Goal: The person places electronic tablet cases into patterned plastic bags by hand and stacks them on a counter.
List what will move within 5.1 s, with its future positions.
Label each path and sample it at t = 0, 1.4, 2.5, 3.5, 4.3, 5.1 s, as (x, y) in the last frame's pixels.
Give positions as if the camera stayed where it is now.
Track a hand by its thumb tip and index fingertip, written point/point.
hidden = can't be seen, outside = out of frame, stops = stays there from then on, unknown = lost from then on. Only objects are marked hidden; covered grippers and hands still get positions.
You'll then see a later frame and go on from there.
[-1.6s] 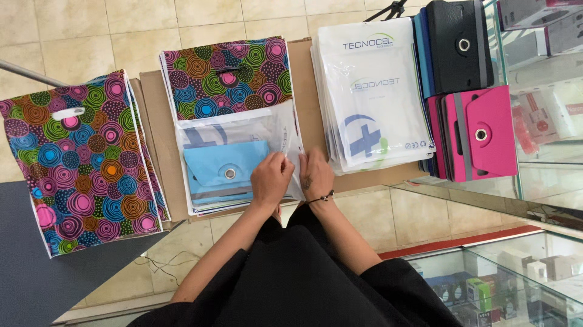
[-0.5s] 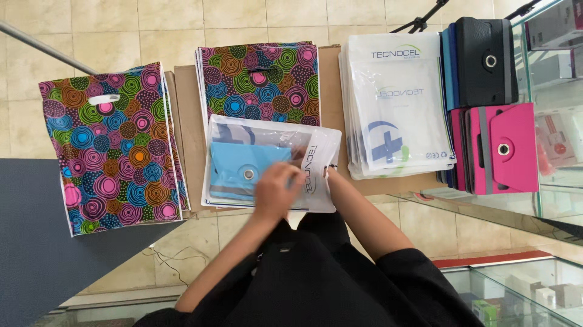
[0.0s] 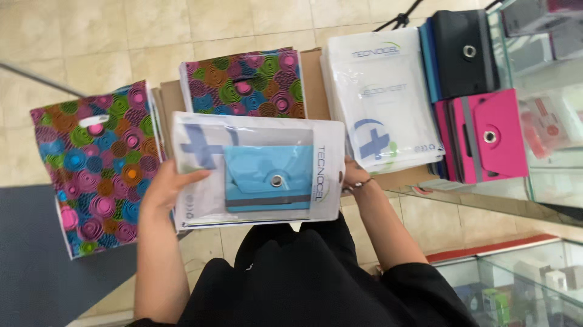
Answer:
light blue tablet case: (269, 178) (460, 58) (468, 54) stops
white Tecnocel plastic bag: (259, 171) hidden (373, 103) (376, 106) (380, 104) (380, 104)
right hand: (338, 165)/(334, 162) (413, 34)/(435, 14) (412, 44)/(423, 11) (391, 161)/(398, 135) (318, 195)/(314, 183) (298, 195)/(301, 168)

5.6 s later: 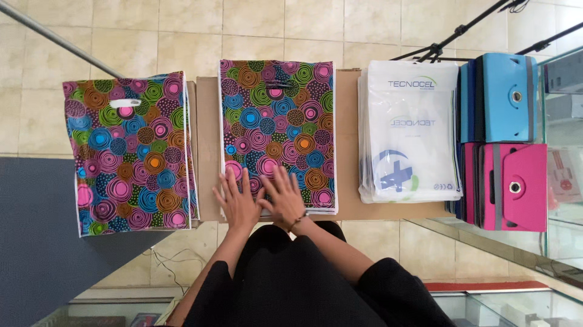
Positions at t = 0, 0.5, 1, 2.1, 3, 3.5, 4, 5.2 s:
colorful circle-patterned bag: (129, 154) (129, 154) (142, 155) (144, 163) (221, 151) (252, 155) (276, 164) (265, 139)
left hand: (264, 189)/(247, 168) (238, 190)/(223, 172) (116, 224)/(111, 232) (110, 242)/(109, 249) (185, 210)/(173, 189) (204, 204)/(193, 180) (199, 201)/(201, 195) (276, 201)/(281, 208)
right hand: (259, 200)/(262, 174) (309, 195)/(319, 171) (193, 172)/(193, 163) (186, 168)/(195, 163) (323, 149)/(327, 129) (351, 165)/(350, 162) (346, 165)/(336, 151) (478, 154)/(476, 126)

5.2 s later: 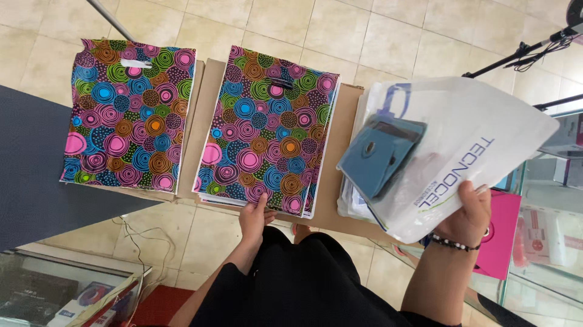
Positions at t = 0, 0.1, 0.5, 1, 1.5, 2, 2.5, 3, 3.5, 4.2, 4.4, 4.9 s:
colorful circle-patterned bag: (269, 130) (270, 131) (281, 112) stops
white Tecnocel plastic bag: (442, 154) (438, 155) (331, 169) (278, 166) (272, 164) (266, 164) (265, 163) (265, 164) (265, 164) (267, 164) (272, 164) (272, 164)
light blue tablet case: (379, 156) (374, 158) (294, 178) (256, 173) stops
left hand: (264, 195)/(267, 204) (266, 194)/(272, 212) (249, 181)/(253, 173) (234, 187)/(214, 173) (318, 189)/(310, 191) (319, 179)/(317, 186) (312, 178)/(310, 186) (313, 179)/(306, 188) (313, 180)/(306, 186) (307, 177)/(301, 187) (301, 172)/(297, 184) (312, 183)/(305, 194)
right hand: (466, 184)/(469, 158) (457, 186)/(458, 159) (379, 186)/(371, 177) (324, 175)/(332, 168) (349, 178)/(324, 178) (324, 179)/(327, 184) (316, 181)/(309, 188) (314, 180)/(311, 187) (315, 180)/(311, 190) (317, 176)/(314, 170) (318, 177)/(326, 167) (305, 177)/(306, 176)

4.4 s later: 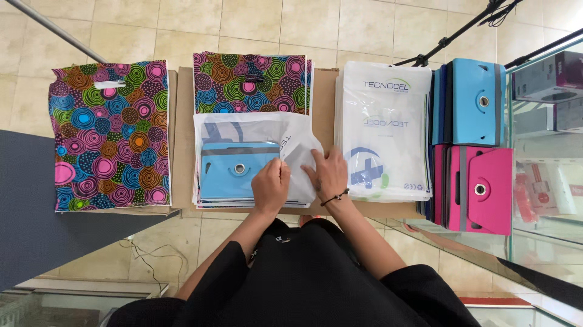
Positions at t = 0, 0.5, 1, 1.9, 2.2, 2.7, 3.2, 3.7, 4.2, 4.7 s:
white Tecnocel plastic bag: (256, 160) (257, 161) (275, 167) (264, 101) (281, 104) (269, 106) (368, 97) (390, 127) (394, 128) (390, 128)
light blue tablet case: (240, 170) (240, 170) (252, 170) (512, 204) (513, 187) (491, 187) stops
left hand: (285, 163)/(284, 175) (295, 171)/(291, 184) (243, 158)/(218, 147) (215, 111)/(210, 101) (235, 113)/(230, 105) (227, 108)/(232, 98) (320, 122)/(320, 112) (331, 182)/(327, 186) (375, 171)/(350, 156) (407, 121)/(397, 96)
right hand: (305, 166)/(311, 154) (295, 169)/(297, 168) (293, 170)/(299, 170) (517, 156)/(520, 172) (464, 140)/(481, 142) (466, 167)/(497, 156) (478, 175)/(488, 166) (420, 166)/(434, 148) (377, 182)/(389, 164) (368, 185)/(384, 164)

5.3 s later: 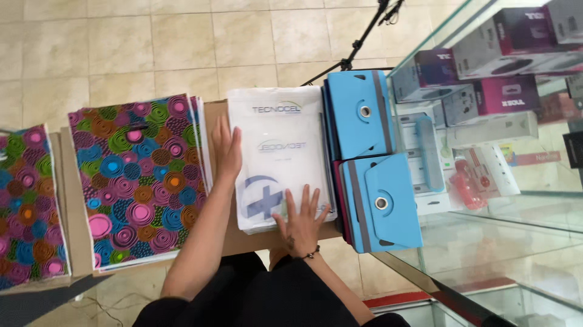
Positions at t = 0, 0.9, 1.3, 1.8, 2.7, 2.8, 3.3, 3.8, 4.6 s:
colorful circle-patterned bag: (141, 180) (112, 187) (123, 181) (142, 180) (150, 176) stops
colorful circle-patterned bag: (27, 209) (27, 209) (27, 209) (27, 209) (27, 209) (27, 209) (27, 209) (44, 205) (34, 199)
left hand: (241, 130)/(231, 117) (129, 236)/(108, 218) (134, 239)/(116, 216) (133, 239)/(112, 216) (117, 236)/(106, 216) (117, 236)/(107, 214) (85, 239)/(87, 219) outside outside
right hand: (273, 215)/(287, 191) (195, 164)/(203, 158) (199, 166)/(208, 161) (209, 95)/(209, 97) (107, 225)/(111, 200) (125, 241)/(128, 213) (171, 235)/(174, 212) (64, 213)/(77, 203) (83, 201)/(99, 193)

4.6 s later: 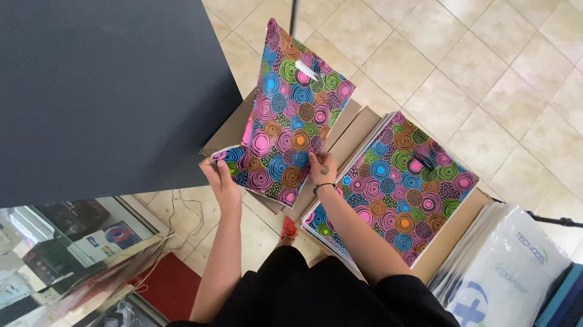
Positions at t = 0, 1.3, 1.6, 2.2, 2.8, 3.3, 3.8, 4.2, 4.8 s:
colorful circle-patterned bag: (284, 123) (344, 177) (377, 194) (375, 208) (374, 195) (380, 174) (411, 207) (449, 190) (449, 190)
white Tecnocel plastic bag: hidden hidden hidden hidden (519, 301) outside outside outside (395, 238)
black tablet case: hidden hidden hidden hidden (460, 270) (548, 313) (519, 304) (503, 303) (368, 229)
left hand: (219, 161)/(220, 165) (261, 187)/(252, 168) (285, 180)/(283, 161) (309, 180)/(316, 174) (292, 176)/(300, 180) (301, 191)/(310, 193) (335, 237)/(334, 245) (344, 256)/(338, 260) (342, 217)/(336, 200)
right hand: (311, 155)/(318, 157) (423, 208)/(438, 207) (452, 251)/(456, 253) (405, 231)/(412, 222) outside outside outside outside (463, 288)/(469, 275)

